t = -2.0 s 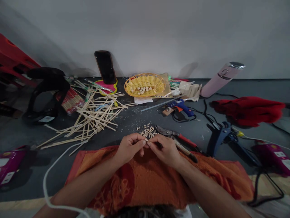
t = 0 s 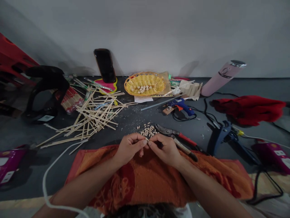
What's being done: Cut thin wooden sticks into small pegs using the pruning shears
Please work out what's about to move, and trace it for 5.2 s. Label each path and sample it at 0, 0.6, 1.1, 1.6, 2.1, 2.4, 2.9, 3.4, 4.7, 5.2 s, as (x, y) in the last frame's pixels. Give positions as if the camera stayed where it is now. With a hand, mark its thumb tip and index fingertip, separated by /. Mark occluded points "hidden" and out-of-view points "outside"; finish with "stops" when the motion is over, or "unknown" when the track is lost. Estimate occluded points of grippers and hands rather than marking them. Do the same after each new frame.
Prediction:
left hand: (147, 140)/(147, 142) (146, 140)/(144, 145) (146, 140)/(145, 144) (147, 141)/(147, 139) (145, 142)/(147, 141) (143, 142)/(146, 141) (144, 143)/(146, 143) (146, 143)/(147, 142) (145, 139)/(144, 139) (143, 136)/(146, 137)
right hand: (150, 142)/(149, 146) (149, 144)/(148, 147) (150, 140)/(152, 148) (151, 140)/(151, 144) (150, 143)/(149, 145) (150, 144)/(149, 147) (151, 142)/(148, 144) (151, 142)/(147, 142) (152, 140)/(147, 138) (152, 138)/(148, 138)

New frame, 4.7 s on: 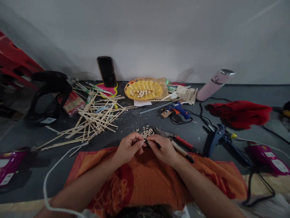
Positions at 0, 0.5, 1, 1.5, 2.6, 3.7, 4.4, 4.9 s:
red-handled pruning shears: (174, 140) (174, 140) (174, 139) (182, 138) (159, 139) (158, 141) stops
small wooden stick piece: (145, 140) (144, 138) (142, 136) (141, 133) (138, 133) (138, 134) (139, 135) (139, 136)
left hand: (144, 141)/(143, 141) (142, 138)/(145, 139) (142, 135)/(141, 138) (141, 133)/(141, 134) (141, 134)/(140, 135) (140, 134)/(141, 139) (141, 136)/(141, 142) (141, 136)/(141, 142)
right hand: (150, 142)/(146, 140) (151, 140)/(146, 140) (175, 146)/(175, 142) (179, 145)/(184, 145) (168, 147)/(158, 140) (167, 148)/(159, 144) (167, 152)/(158, 133) (168, 148)/(159, 133)

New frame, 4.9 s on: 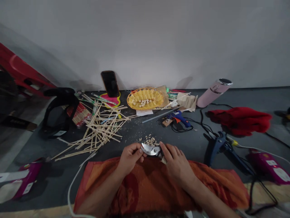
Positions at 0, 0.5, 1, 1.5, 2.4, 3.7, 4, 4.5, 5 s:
red-handled pruning shears: (160, 153) (160, 153) (160, 153) (161, 152) (177, 146) (183, 147) stops
small wooden stick piece: (142, 148) (142, 148) (143, 148) (142, 147) (144, 145) (148, 150) stops
left hand: (143, 148)/(143, 154) (143, 150)/(144, 155) (143, 149)/(142, 155) (143, 148)/(143, 153) (143, 147)/(144, 145) (146, 151)/(148, 152) (146, 151)/(148, 152) (145, 151)/(147, 147) (145, 151)/(148, 150)
right hand: (170, 158)/(160, 143) (170, 160)/(160, 143) (169, 158)/(160, 144) (170, 160)/(161, 143) (176, 153)/(178, 140) (152, 150)/(150, 153) (153, 147)/(151, 150) (152, 146)/(152, 150) (150, 149)/(150, 153)

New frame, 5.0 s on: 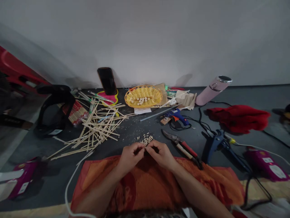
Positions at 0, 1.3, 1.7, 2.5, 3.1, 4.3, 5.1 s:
right hand: (148, 148)/(148, 151) (147, 146)/(150, 151) (147, 146)/(149, 151) (147, 147)/(149, 154) (158, 137)/(155, 135) (148, 146)/(145, 146) (148, 147)/(144, 146)

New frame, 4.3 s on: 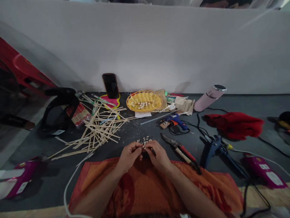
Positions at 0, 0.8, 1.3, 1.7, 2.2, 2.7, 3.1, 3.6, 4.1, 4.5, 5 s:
small wooden stick piece: (143, 147) (144, 149) stops
left hand: (143, 147)/(144, 148) (145, 151)/(145, 152) (145, 152)/(147, 152) (144, 152)/(146, 154) (143, 152)/(147, 154) (144, 151)/(144, 155) (144, 152)/(145, 155) (144, 153)/(146, 152) (144, 152)/(144, 152) (143, 149)/(142, 154) (144, 152)/(146, 150)
right hand: (148, 149)/(144, 148) (148, 149)/(144, 149) (148, 151)/(145, 151) (148, 152)/(146, 151) (149, 152)/(146, 154) (149, 151)/(146, 151) (148, 152)/(146, 153) (149, 149)/(149, 153) (148, 149)/(149, 154) (149, 148)/(149, 152) (148, 147)/(148, 152)

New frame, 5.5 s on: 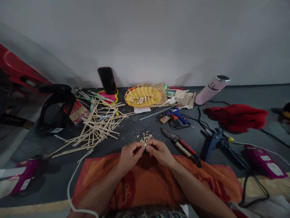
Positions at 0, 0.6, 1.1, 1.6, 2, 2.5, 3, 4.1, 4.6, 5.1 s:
small wooden stick piece: (145, 145) (145, 145) (145, 145) (144, 144) (142, 142) (135, 136) (137, 137) (143, 144) (145, 145) (146, 146)
left hand: (143, 147)/(144, 146) (143, 147)/(145, 147) (143, 146)/(145, 149) (143, 145)/(144, 149) (141, 143)/(141, 144) (135, 137)/(135, 138) (136, 138)/(137, 140) (143, 144)/(143, 150) (144, 147)/(144, 151) (145, 150)/(146, 146)
right hand: (147, 147)/(146, 149) (147, 146)/(147, 149) (147, 146)/(146, 148) (150, 145)/(149, 146) (156, 139)/(153, 138) (149, 141)/(145, 140) (146, 143)/(143, 142) (147, 145)/(146, 143) (148, 145)/(147, 149) (149, 144)/(149, 148)

